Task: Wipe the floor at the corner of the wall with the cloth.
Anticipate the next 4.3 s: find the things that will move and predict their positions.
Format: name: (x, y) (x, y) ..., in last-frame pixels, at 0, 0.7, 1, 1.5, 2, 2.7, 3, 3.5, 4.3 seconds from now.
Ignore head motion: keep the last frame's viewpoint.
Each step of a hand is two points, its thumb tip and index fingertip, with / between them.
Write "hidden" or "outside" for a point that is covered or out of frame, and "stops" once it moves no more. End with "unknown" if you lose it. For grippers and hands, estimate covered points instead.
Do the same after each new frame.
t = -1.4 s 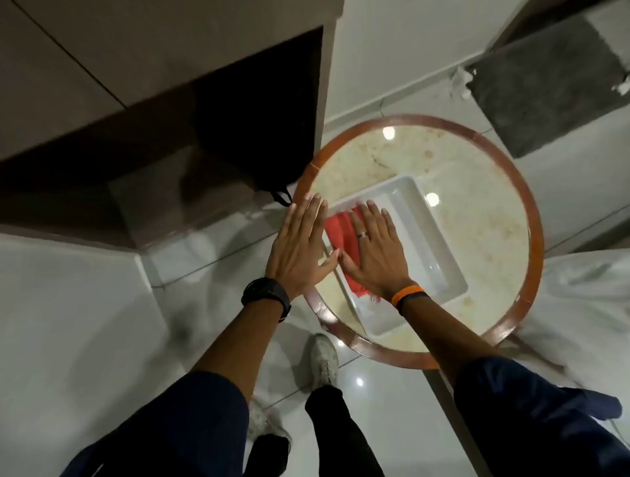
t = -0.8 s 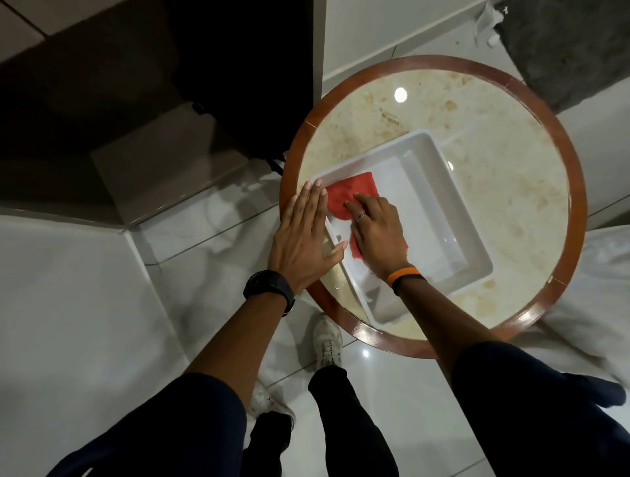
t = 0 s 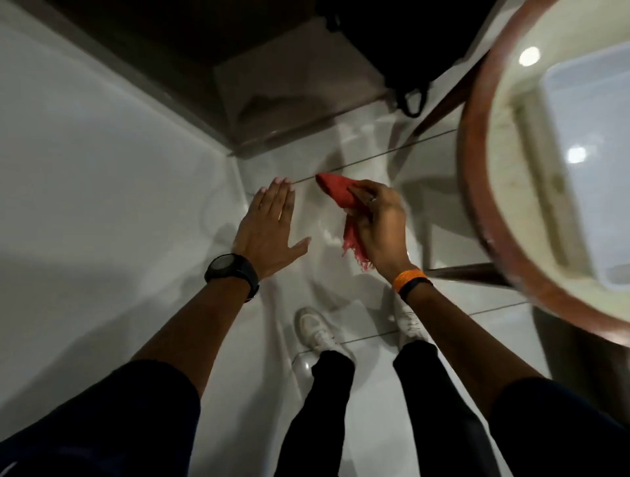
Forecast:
red cloth: (348, 214) (262, 248) (259, 231) (256, 225) (254, 221) (256, 222) (260, 241) (263, 250) (270, 276)
left hand: (310, 235)/(286, 186) (254, 250)/(248, 215) (250, 242)/(246, 209) (250, 240)/(246, 204) (249, 242)/(244, 204) (249, 246)/(244, 207) (250, 251)/(244, 212) (254, 262)/(248, 223) (258, 275)/(251, 235)
right hand: (357, 209)/(356, 189) (263, 235)/(262, 233) (254, 222)/(257, 212) (253, 214)/(255, 204) (253, 212)/(255, 202) (252, 209)/(253, 199) (255, 233)/(257, 221) (258, 239)/(259, 227) (265, 262)/(267, 252)

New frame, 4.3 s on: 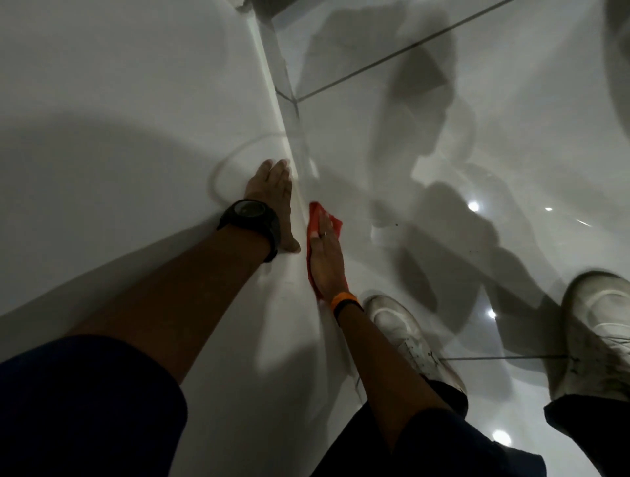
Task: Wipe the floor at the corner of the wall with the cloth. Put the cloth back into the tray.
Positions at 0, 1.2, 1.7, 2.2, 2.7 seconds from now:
red cloth: (322, 246) (335, 295) (360, 278) (613, 114) hidden
left hand: (299, 246)/(287, 172) (314, 302)/(305, 229) (333, 264)/(320, 224) (531, 96)/outside unknown
right hand: (313, 222)/(317, 203) (331, 278)/(335, 260) (375, 244)/(355, 247) outside unknown

